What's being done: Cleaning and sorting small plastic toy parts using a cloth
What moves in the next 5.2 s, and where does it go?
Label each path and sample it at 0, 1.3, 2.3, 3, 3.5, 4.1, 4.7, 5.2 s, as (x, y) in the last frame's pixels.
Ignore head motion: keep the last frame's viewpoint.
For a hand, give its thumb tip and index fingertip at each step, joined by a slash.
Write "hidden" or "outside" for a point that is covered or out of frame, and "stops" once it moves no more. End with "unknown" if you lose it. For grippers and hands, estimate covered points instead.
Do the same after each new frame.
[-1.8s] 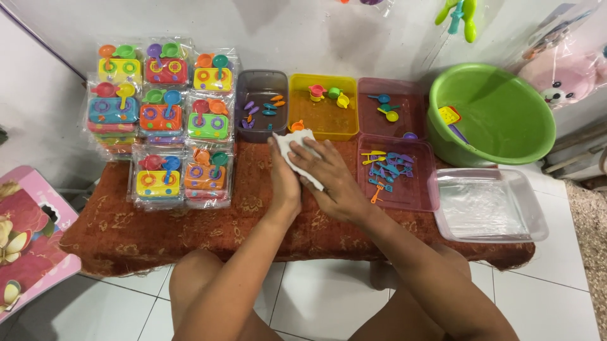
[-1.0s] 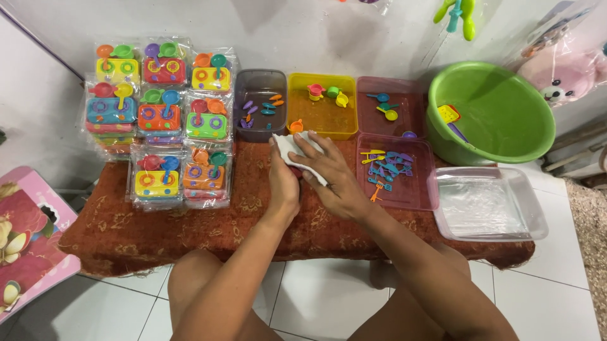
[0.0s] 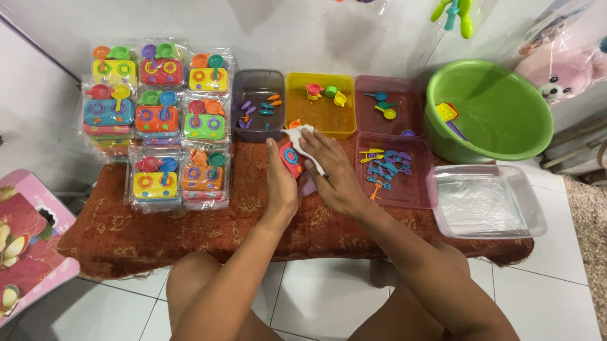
red toy stove: (291, 159) (298, 160) hidden (270, 157) (280, 147) (306, 153) (302, 153) (302, 170)
purple and white cloth: (305, 148) (305, 144) (298, 167) (292, 155) (319, 173) (321, 149) (324, 158) (328, 182)
left hand: (266, 134)/(295, 138) (281, 139)/(311, 131) (263, 137)/(291, 132) (234, 145)/(272, 135) (251, 125)/(270, 137) (293, 132)/(309, 135) (279, 139)/(309, 137) (300, 157)/(315, 143)
right hand: (306, 163)/(297, 142) (306, 165)/(295, 140) (295, 176)/(281, 151) (296, 176)/(283, 151) (339, 141)/(336, 157) (320, 167)/(311, 171) (331, 162)/(323, 131) (336, 170)/(324, 160)

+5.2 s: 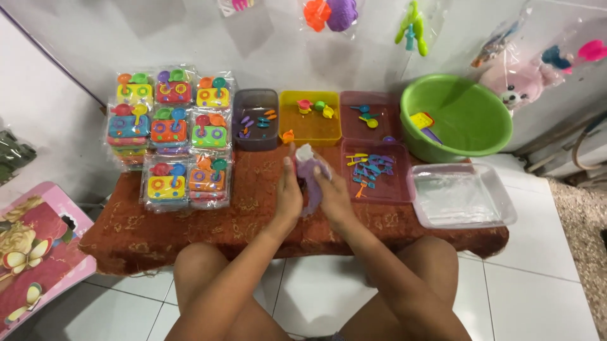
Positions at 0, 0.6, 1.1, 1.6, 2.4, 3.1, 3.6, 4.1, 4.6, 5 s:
red toy stove: (291, 170) (291, 187) (295, 189) (296, 187) (296, 192) (294, 189) (295, 190) (298, 190) (297, 190) (304, 189)
purple and white cloth: (309, 175) (306, 184) (312, 194) (307, 193) (308, 195) (307, 200) (298, 221) (300, 226) (301, 222) (301, 220)
left hand: (285, 153)/(299, 145) (277, 180)/(302, 181) (276, 179)/(300, 176) (283, 184)/(304, 182) (285, 181)/(298, 182) (284, 183)/(295, 178) (291, 181)/(309, 178) (291, 180)/(309, 171) (294, 178)/(314, 177) (303, 180)/(320, 178)
right hand: (315, 165)/(306, 158) (306, 203)/(300, 187) (312, 194)/(314, 194) (308, 200)/(301, 191) (308, 197)/(301, 187) (310, 201)/(301, 194) (304, 216)/(293, 209) (306, 218)/(300, 208) (303, 214)/(297, 207) (304, 208)/(294, 199)

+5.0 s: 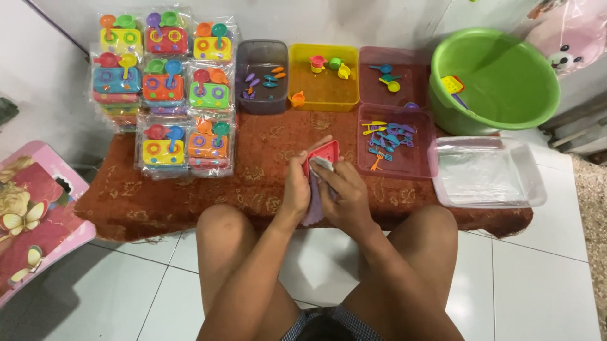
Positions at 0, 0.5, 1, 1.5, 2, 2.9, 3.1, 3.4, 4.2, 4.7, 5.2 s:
red toy stove: (322, 155) (317, 155) (314, 155) (316, 156) (310, 154) (329, 158) (325, 164) (328, 163) (320, 157) (320, 165) (319, 177)
purple and white cloth: (316, 189) (321, 188) (320, 188) (322, 188) (330, 183) (339, 171) (338, 185) (345, 171) (335, 174) (333, 174) (333, 183)
left hand: (322, 145)/(341, 142) (303, 152)/(319, 130) (301, 157)/(318, 131) (306, 160)/(326, 129) (298, 162)/(318, 125) (321, 159)/(336, 138) (318, 160)/(340, 143) (324, 160)/(342, 151) (306, 143)/(329, 142) (315, 150)/(331, 163) (313, 149)/(324, 180)
right hand: (320, 176)/(309, 166) (325, 176)/(319, 166) (322, 182)/(317, 176) (319, 174)/(321, 170) (332, 168)/(339, 159) (334, 164)/(336, 158) (333, 170)/(333, 165) (339, 161)/(340, 150) (341, 154)/(341, 150) (328, 160)/(337, 139) (323, 164)/(331, 162)

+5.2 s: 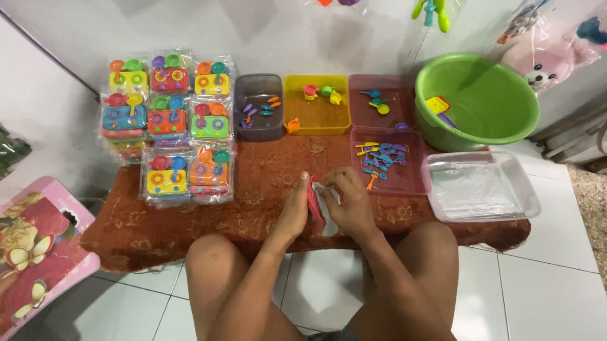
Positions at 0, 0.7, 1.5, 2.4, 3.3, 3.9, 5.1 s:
red toy stove: (314, 202) (315, 212) (311, 187) (305, 186) (300, 183) (298, 185) (296, 147)
purple and white cloth: (327, 207) (327, 212) (321, 193) (318, 181) (311, 179) (310, 181) (307, 150)
left hand: (306, 176)/(318, 204) (318, 178)/(326, 186) (306, 175)/(326, 186) (302, 171)/(320, 169) (288, 177)/(306, 158) (286, 180)/(299, 161) (290, 151)/(296, 117)
right hand: (317, 189)/(324, 187) (318, 192)/(322, 188) (315, 193)/(325, 188) (319, 198)/(316, 192) (314, 192)/(307, 188) (314, 192)/(308, 185) (314, 146)/(307, 135)

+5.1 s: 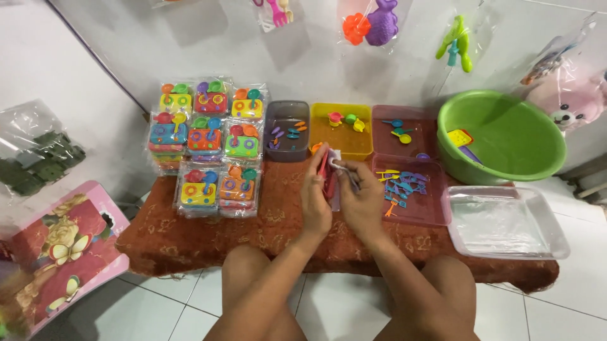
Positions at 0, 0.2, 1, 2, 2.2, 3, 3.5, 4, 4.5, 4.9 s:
red toy stove: (324, 172) (320, 164) (321, 168) (327, 173) (325, 172) (321, 174) (325, 181) (327, 186) (332, 183) (328, 191)
purple and white cloth: (334, 175) (336, 179) (331, 190) (329, 184) (329, 198) (328, 182) (336, 178) (336, 182) (344, 202) (338, 182)
left hand: (319, 176)/(326, 145) (310, 165)/(318, 139) (302, 163)/(320, 145) (311, 173)/(327, 151) (308, 170)/(323, 148) (304, 171)/(325, 152) (315, 174)/(334, 156) (318, 176)/(338, 159) (316, 172)/(335, 158) (323, 174)/(341, 161)
right hand: (341, 172)/(335, 162) (347, 164)/(342, 155) (335, 185)/(331, 177) (330, 194)/(320, 191) (331, 197)/(324, 190) (333, 193)/(320, 188) (334, 187)/(325, 181) (339, 182)/(331, 179) (351, 174)/(346, 168) (337, 184)/(329, 179)

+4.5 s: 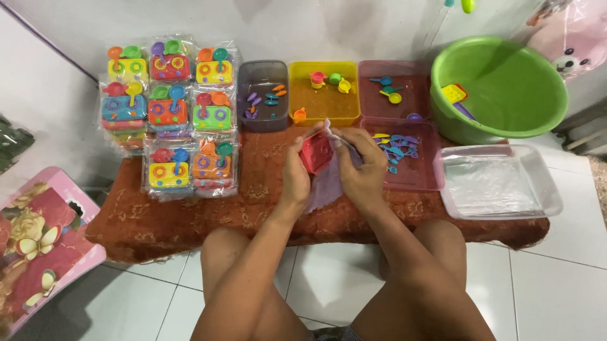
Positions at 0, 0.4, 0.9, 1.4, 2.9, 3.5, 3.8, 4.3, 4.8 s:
red toy stove: (316, 152) (313, 161) (314, 158) (315, 147) (308, 150) (315, 147) (312, 143) (308, 143) (296, 147)
purple and white cloth: (329, 175) (323, 152) (323, 146) (349, 155) (321, 187) (322, 190) (316, 186) (309, 201) (311, 189)
left hand: (297, 140)/(319, 122) (305, 142)/(326, 125) (304, 143)/(323, 122) (296, 128)/(318, 122) (296, 133)/(322, 122) (300, 138)/(327, 121) (301, 144)/(313, 111) (300, 134)/(305, 111) (281, 136)/(296, 122)
right hand: (337, 142)/(331, 135) (321, 154)/(312, 149) (325, 149)/(317, 143) (370, 129)/(363, 122) (322, 171)/(316, 166) (308, 188)/(305, 176) (315, 179)/(312, 173) (311, 180)/(308, 169) (312, 183)/(303, 174)

